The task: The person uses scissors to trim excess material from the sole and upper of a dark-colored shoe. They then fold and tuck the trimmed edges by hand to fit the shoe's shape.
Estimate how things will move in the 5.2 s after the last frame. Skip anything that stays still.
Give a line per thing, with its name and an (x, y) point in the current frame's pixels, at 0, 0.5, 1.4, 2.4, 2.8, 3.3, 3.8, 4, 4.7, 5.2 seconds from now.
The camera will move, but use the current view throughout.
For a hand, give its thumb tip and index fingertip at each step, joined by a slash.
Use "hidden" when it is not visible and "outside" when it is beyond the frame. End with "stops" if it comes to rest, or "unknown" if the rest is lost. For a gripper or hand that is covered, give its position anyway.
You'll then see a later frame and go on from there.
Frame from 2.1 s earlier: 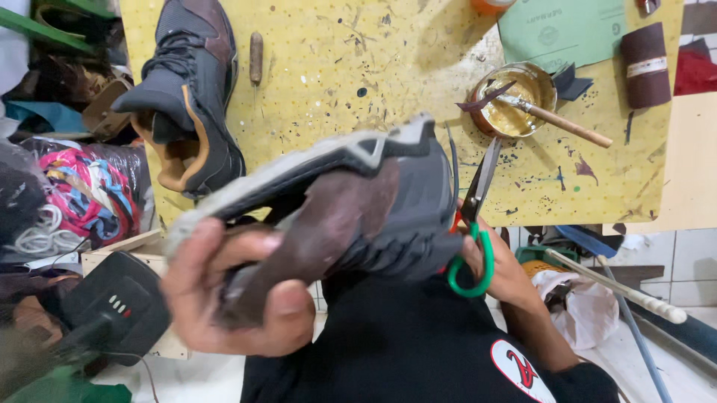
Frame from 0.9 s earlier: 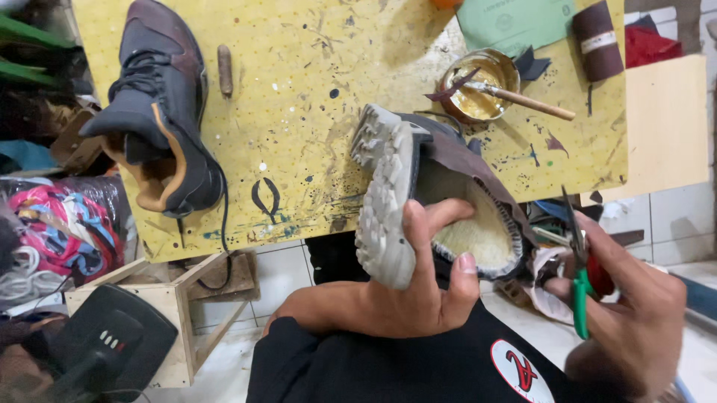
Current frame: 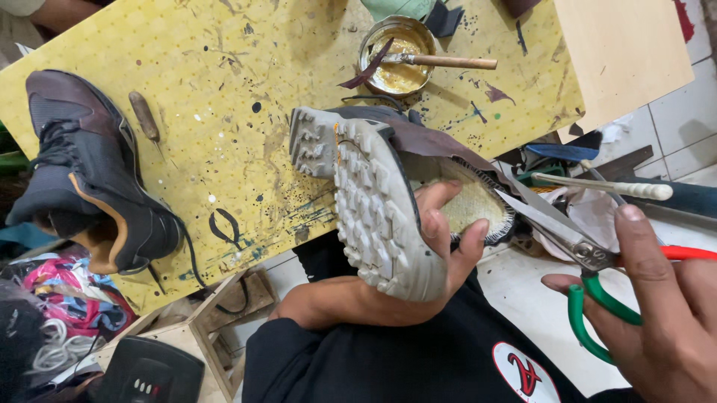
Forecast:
dark sneaker with loose grey sole: (398, 196) (404, 201) (400, 204) (397, 214) (394, 220) stops
scissors with red and green handles: (599, 260) (599, 255) (580, 243) (558, 244) (550, 249) (535, 245) (529, 241) (530, 242) (518, 231) (505, 222)
left hand: (488, 227)/(447, 208) (493, 241)/(449, 224) (485, 247)/(444, 221) (459, 296)/(488, 259) (454, 306)/(487, 263) (463, 330)/(489, 264) (462, 324)/(488, 261) (467, 328)/(490, 262) (469, 335)/(491, 262) (479, 334)/(500, 257)
right hand: (557, 288)/(633, 209) (557, 287)/(623, 225) (563, 265)/(620, 199) (556, 266)/(583, 194) (590, 244)/(581, 200) (573, 239)/(558, 197) (555, 240)/(553, 194) (559, 237)/(553, 196) (531, 204)/(531, 193) (515, 216)/(511, 185)

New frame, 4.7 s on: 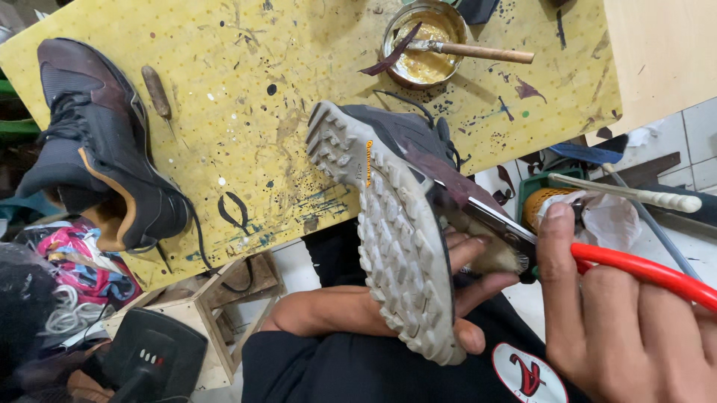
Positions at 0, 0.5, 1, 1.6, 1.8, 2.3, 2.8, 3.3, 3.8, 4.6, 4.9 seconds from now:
dark sneaker with loose grey sole: (409, 222) (408, 219) (401, 219) (393, 219) (387, 219) (380, 224) (290, 232) (229, 248) (249, 227) (314, 202) (305, 206)
scissors with red and green handles: (543, 246) (531, 237) (516, 217) (491, 220) (478, 236) (503, 283) (492, 164) (439, 128) (361, 124) stops
thin brown leather strip: hidden hidden hidden hidden hidden (428, 268) (376, 104) stops
left hand: (475, 343)/(504, 270) (484, 341)/(513, 265) (468, 332)/(501, 248) (438, 353)/(495, 276) (428, 347)/(481, 276) (399, 365)/(443, 309) outside/(147, 339) (25, 323)/(75, 159) (36, 159)/(134, 59) (255, 104)/(272, 129) (254, 110)/(268, 120)
right hand: (558, 216)/(560, 205) (541, 229)/(540, 195) (514, 224)/(515, 176) (489, 210)/(484, 183) (482, 236)/(478, 198) (544, 302)/(511, 243) (498, 187)/(502, 147) (452, 151)/(452, 112) (308, 224)/(296, 159) (314, 113)/(306, 124) (290, 110)/(290, 110)

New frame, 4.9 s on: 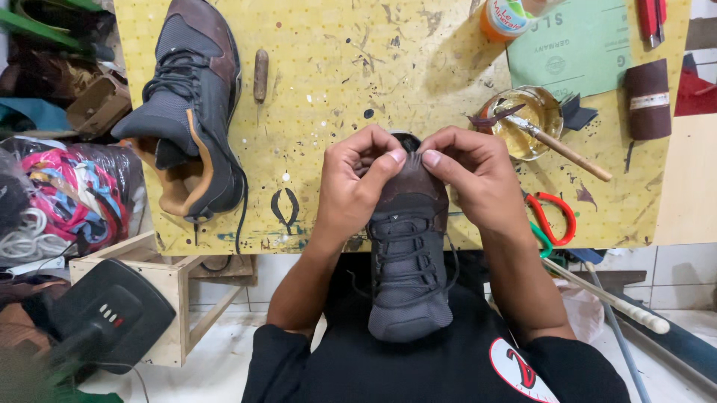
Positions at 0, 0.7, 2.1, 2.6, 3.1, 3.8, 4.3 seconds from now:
dark sneaker with loose grey sole: (407, 244) (412, 249) (423, 262) stops
left hand: (401, 148)/(404, 158) (409, 160)/(411, 171) (425, 206)/(421, 201) (423, 205)/(418, 208) (424, 209)/(422, 204) (424, 213)/(406, 152) (407, 200)/(411, 191)
right hand: (422, 154)/(418, 153) (419, 161)/(418, 167) (441, 191)/(434, 205) (429, 207)/(429, 207) (429, 210)/(430, 208) (429, 201)/(441, 232) (428, 199)/(433, 214)

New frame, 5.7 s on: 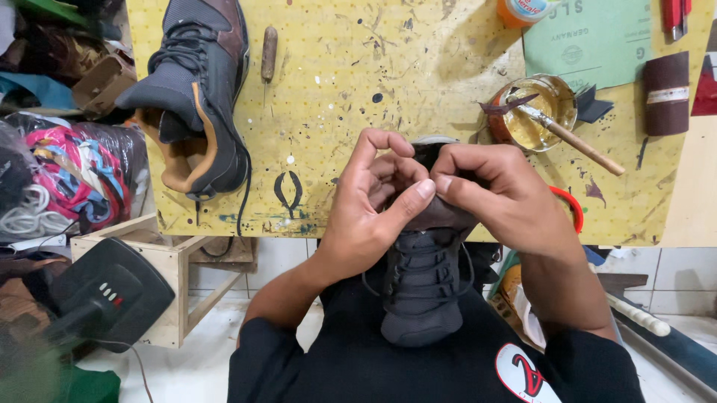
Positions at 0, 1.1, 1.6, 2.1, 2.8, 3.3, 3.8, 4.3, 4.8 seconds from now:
dark sneaker with loose grey sole: (423, 249) (429, 244) (426, 243) (422, 239) (430, 229) (433, 248) (434, 270) (431, 282) (433, 286)
left hand: (427, 184)/(407, 153) (427, 174)/(421, 129) (425, 175)/(433, 139) (418, 166)/(418, 154) (430, 162)/(428, 135) (441, 184)/(441, 176) (446, 217)/(431, 219) (444, 229)/(442, 217) (445, 221)/(441, 213)
right hand: (435, 184)/(443, 206) (434, 168)/(446, 188) (431, 169)/(439, 190) (430, 169)/(436, 174) (454, 169)/(454, 136) (460, 176)/(458, 186) (466, 211)/(516, 207) (463, 244)/(463, 217) (449, 256)/(460, 223)

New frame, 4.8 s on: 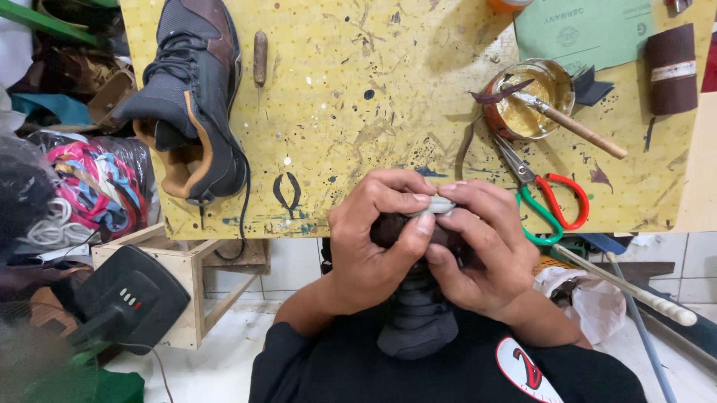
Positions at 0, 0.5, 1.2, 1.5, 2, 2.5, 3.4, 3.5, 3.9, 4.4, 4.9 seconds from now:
dark sneaker with loose grey sole: (418, 280) (430, 283) (438, 286) (470, 285) (470, 254) (472, 253) (471, 237) (476, 234) (468, 263) (430, 246) (414, 218)
left hand: (425, 214)/(421, 206) (441, 254)/(446, 222) (411, 247)/(449, 212) (468, 261)/(466, 223) (464, 234)/(476, 191) (469, 231)/(472, 198) (458, 221)/(468, 182) (469, 239)/(472, 181) (448, 236)/(461, 195) (375, 187)/(387, 159) (419, 188)/(391, 154)
right hand: (434, 249)/(445, 216) (446, 277)/(456, 235) (454, 272)/(474, 219) (499, 247)/(496, 213) (493, 198)/(489, 180) (484, 218)/(502, 198) (476, 197)/(484, 181) (489, 215)/(484, 190) (478, 224)/(491, 215) (407, 153)/(413, 143) (421, 115)/(429, 128)

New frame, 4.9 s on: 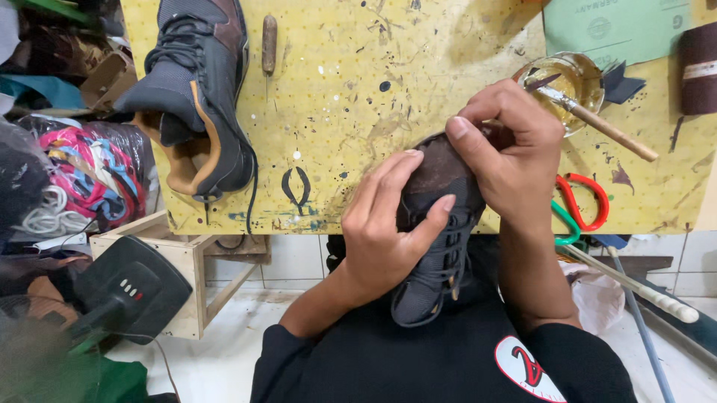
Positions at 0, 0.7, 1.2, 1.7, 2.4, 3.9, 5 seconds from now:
dark sneaker with loose grey sole: (439, 224) (438, 232) (437, 229) (440, 236) (443, 241) (392, 250) (379, 252)
left hand: (446, 193)/(418, 156) (438, 186)/(422, 155) (423, 160)/(401, 175) (424, 211)/(410, 186) (433, 214)/(413, 182) (397, 193)/(381, 172) (384, 199)/(386, 179)
right hand: (450, 115)/(458, 128) (456, 124)/(457, 139) (443, 169)/(451, 138) (455, 172)/(455, 146) (517, 148)/(496, 126) (434, 196)/(410, 178) (421, 200)/(398, 181)

